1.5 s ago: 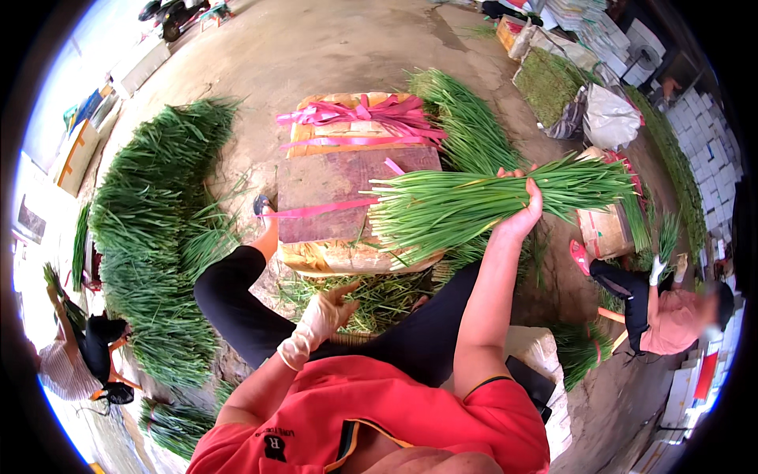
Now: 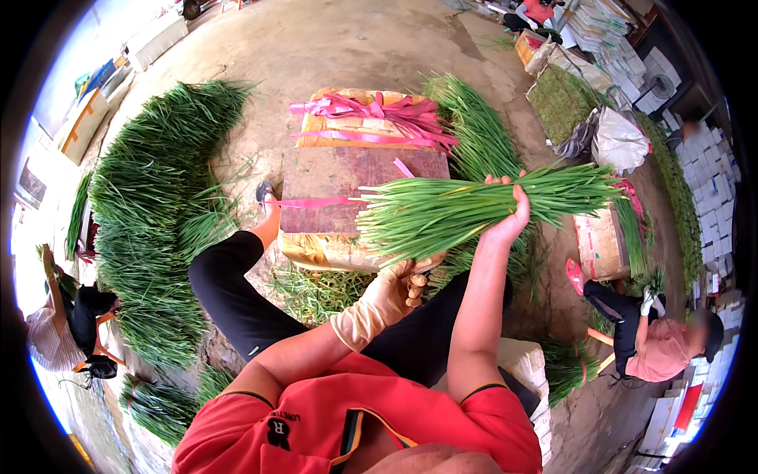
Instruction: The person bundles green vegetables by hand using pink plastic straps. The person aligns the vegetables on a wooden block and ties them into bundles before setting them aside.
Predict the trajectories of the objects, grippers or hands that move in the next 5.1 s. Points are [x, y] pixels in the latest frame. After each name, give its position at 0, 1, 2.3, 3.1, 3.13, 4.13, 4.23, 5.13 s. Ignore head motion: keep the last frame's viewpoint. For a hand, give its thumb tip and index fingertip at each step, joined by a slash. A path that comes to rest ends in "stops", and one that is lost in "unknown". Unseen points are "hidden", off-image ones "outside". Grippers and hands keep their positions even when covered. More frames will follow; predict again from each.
bunch of green garlic chives: [483, 205] [481, 212] [476, 210] [466, 212] [463, 209] [476, 230] [476, 228] [484, 228]
left hand: [409, 256]/[421, 264] [375, 274]/[379, 278] [406, 274]/[403, 277] [402, 258]/[397, 254] [400, 258]/[396, 254] [307, 317]/[303, 291] [306, 304]/[302, 291] [356, 279]/[354, 289]
right hand: [519, 186]/[524, 171] [528, 193]/[525, 168] [502, 197]/[504, 164] [483, 200]/[476, 163] [482, 200]/[476, 163] [526, 204]/[516, 167] [527, 203]/[516, 166] [530, 207]/[523, 169]

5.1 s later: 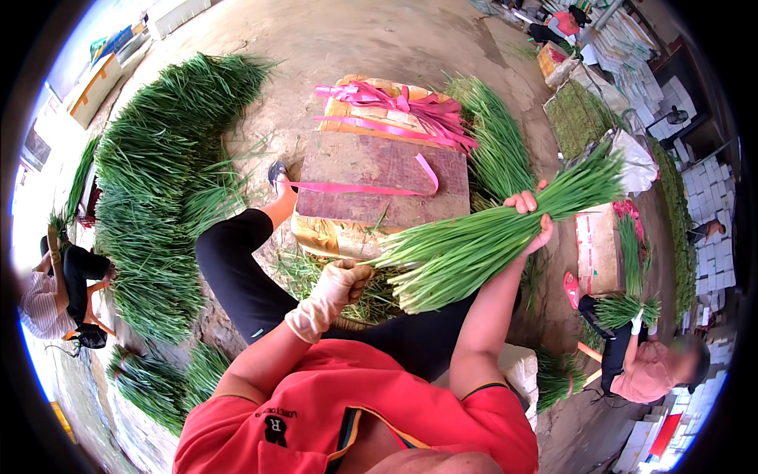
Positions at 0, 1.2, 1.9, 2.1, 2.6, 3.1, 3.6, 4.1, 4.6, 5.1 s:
bunch of green garlic chives: [500, 232] [489, 231] [479, 219] [479, 219] [481, 220] [482, 219] [444, 167] [365, 175] stops
left hand: [370, 269]/[366, 278] [335, 225]/[332, 221] [360, 269]/[382, 250] [371, 270]/[395, 252] [340, 233]/[348, 234] [315, 286]/[319, 267] [364, 247]/[368, 198] [360, 219]/[383, 220] [349, 230]/[375, 232] [355, 228]/[376, 228]
right hand: [546, 218]/[543, 180] [537, 208]/[531, 174] [528, 193]/[525, 173] [527, 194]/[521, 172] [530, 197]/[525, 173] [531, 193]/[525, 170] [445, 127]/[440, 123] [371, 132]/[396, 135] [418, 223]/[434, 223] [404, 213]/[389, 231]

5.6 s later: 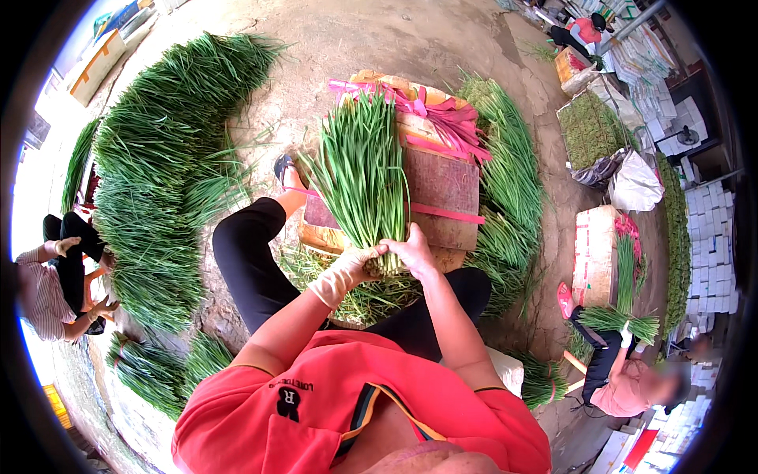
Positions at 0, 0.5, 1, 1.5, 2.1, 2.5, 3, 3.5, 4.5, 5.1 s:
right hand: [388, 238]/[398, 227] [408, 225]/[397, 230] [402, 239]/[408, 219] [381, 249]/[386, 242] [431, 227]/[425, 229] [401, 251]/[405, 248] [397, 252]/[400, 248] [402, 250]/[404, 250] [398, 283]/[409, 283] [407, 252]/[407, 242]

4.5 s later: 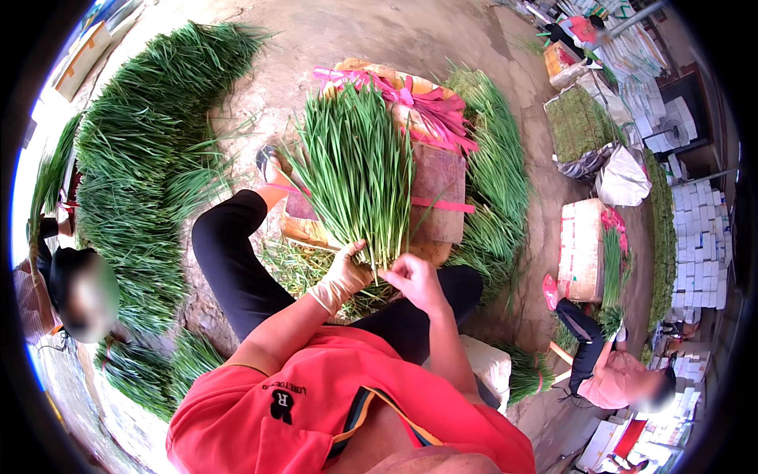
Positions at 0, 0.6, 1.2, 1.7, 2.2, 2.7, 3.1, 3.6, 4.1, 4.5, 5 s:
right hand: [385, 276]/[396, 275] [393, 244]/[393, 233] [411, 242]/[406, 243] [406, 237]/[406, 238] [402, 242]/[404, 243] [372, 232]/[375, 227] [408, 215]/[404, 217] [399, 173]/[397, 178] [409, 235]/[409, 258] [370, 229]/[377, 241] [394, 199]/[390, 209]

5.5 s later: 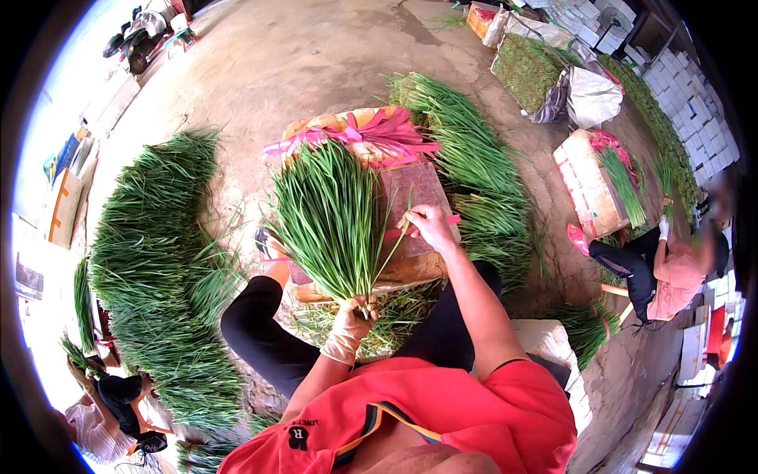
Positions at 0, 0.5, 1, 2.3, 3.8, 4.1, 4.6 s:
left hand: [359, 299]/[365, 294] [356, 305]/[362, 303] [358, 303]/[366, 298] [358, 304]/[365, 300] [357, 318]/[368, 317] [355, 317]/[364, 318] [361, 322]/[371, 318]
right hand: [407, 213]/[405, 218] [416, 275]/[424, 276] [375, 204]/[376, 207] [384, 192]/[391, 192] [381, 171]/[382, 172] [389, 175]/[389, 175] [337, 186]/[330, 178]

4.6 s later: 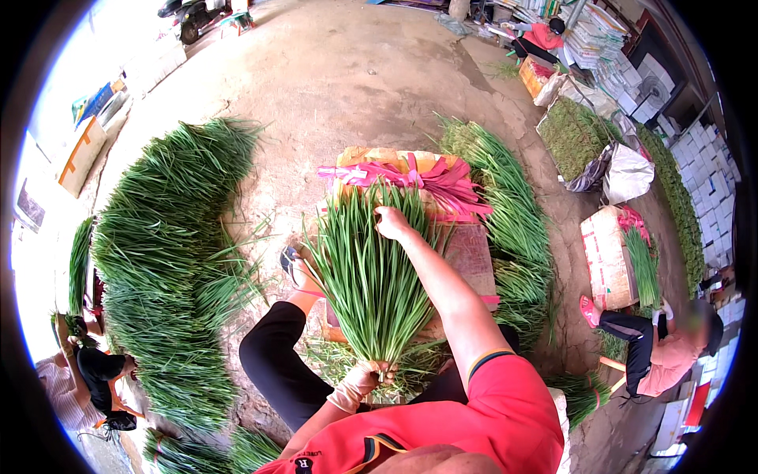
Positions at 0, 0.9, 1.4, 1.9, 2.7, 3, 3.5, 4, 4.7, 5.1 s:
bunch of green garlic chives: [372, 273] [376, 275] [378, 276] [381, 274] [382, 273] [383, 274] [382, 275] [386, 272] [392, 271] [393, 266]
left hand: [381, 364]/[391, 361] [381, 366]/[390, 366] [391, 363]/[396, 361] [393, 365]/[399, 362] [394, 364]/[401, 363] [395, 365]/[402, 363] [397, 365]/[404, 364] [398, 363]/[404, 361] [402, 359]/[408, 358] [403, 358]/[409, 355]
right hand: [381, 222]/[374, 211] [388, 199]/[390, 201] [378, 176]/[375, 180] [349, 228]/[364, 220] [356, 219]/[359, 218] [356, 208]/[360, 210] [351, 190]/[359, 188] [364, 208]/[368, 213] [337, 203]/[340, 207] [305, 246]/[311, 247]

